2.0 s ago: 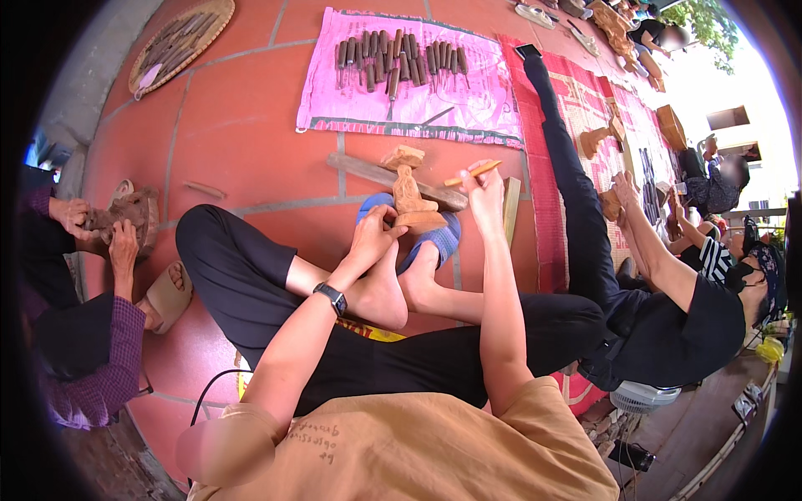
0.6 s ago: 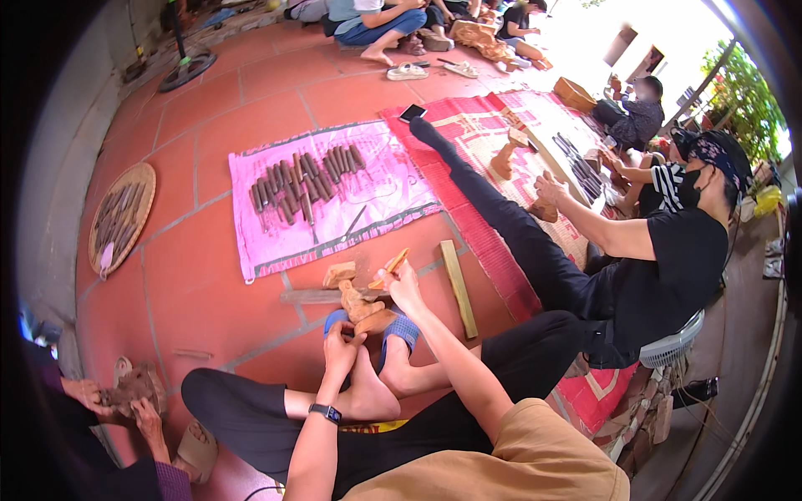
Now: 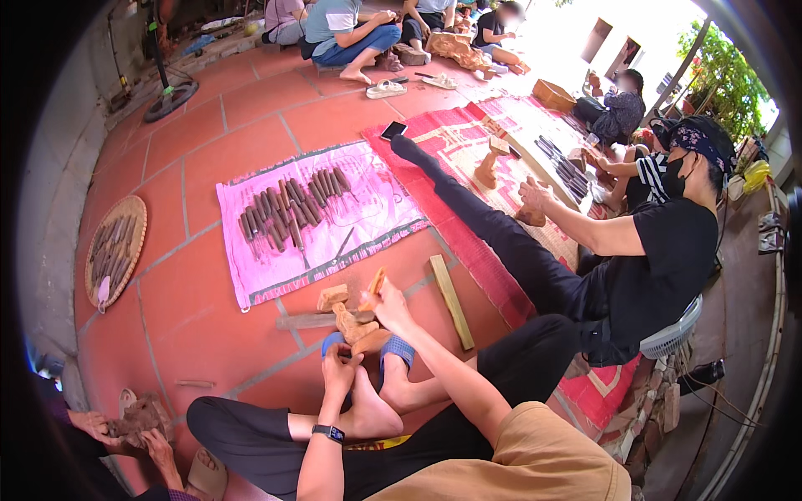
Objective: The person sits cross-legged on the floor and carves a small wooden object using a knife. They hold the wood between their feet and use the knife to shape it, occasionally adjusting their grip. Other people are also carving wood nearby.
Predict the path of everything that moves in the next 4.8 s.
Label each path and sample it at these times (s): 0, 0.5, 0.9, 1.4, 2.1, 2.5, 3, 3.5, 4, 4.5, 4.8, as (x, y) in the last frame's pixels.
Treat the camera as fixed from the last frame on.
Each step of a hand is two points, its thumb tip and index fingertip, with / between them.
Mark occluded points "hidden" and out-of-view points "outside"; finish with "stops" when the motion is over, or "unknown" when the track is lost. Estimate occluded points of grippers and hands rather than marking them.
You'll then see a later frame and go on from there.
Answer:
wooden-handled paintbrush: (375, 286) (375, 279) (362, 291) (381, 279) (390, 243) (381, 238) stops
thin metal carving knife: (345, 243) (345, 243) (345, 243) (345, 243) (345, 243) (345, 243) (345, 243) (351, 244) (397, 315) (391, 313) (386, 314)
right hand: (366, 290)/(372, 287) (364, 289)/(372, 276) (356, 299)/(362, 294) (371, 285)/(376, 281) (388, 245)/(392, 243) (376, 279)/(376, 277) (332, 260)/(346, 252) (353, 258)/(355, 256) (374, 323)/(379, 320) stops

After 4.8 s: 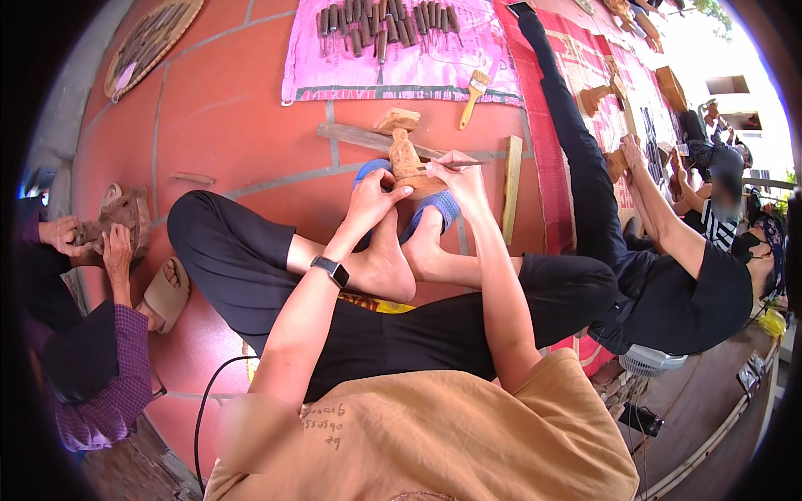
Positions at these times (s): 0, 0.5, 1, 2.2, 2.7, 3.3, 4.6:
thin metal carving knife: (454, 164) (450, 169) (450, 171) (468, 165) (472, 165) (446, 169) (449, 168)

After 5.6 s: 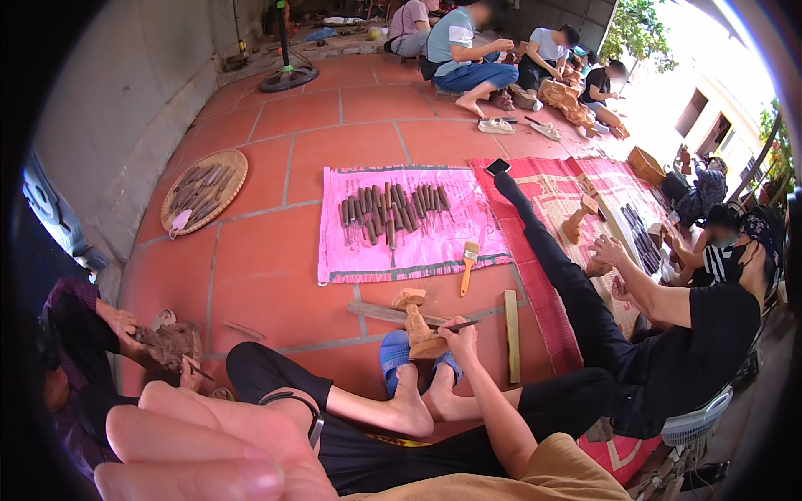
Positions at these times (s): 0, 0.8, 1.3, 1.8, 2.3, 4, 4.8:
left hand: outside (389, 476)/(321, 468) (364, 284)/(348, 278) (428, 362)/(410, 330) stops

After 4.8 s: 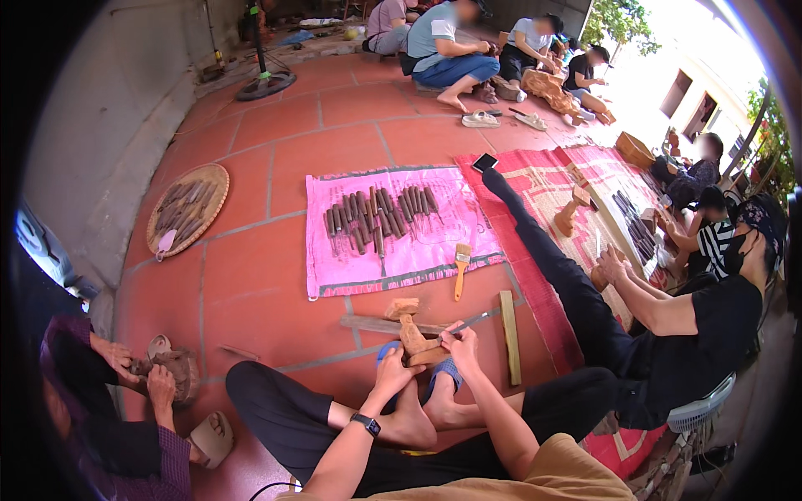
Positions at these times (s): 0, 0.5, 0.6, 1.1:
thin metal carving knife: (465, 324) (439, 338) (456, 326) (475, 321)

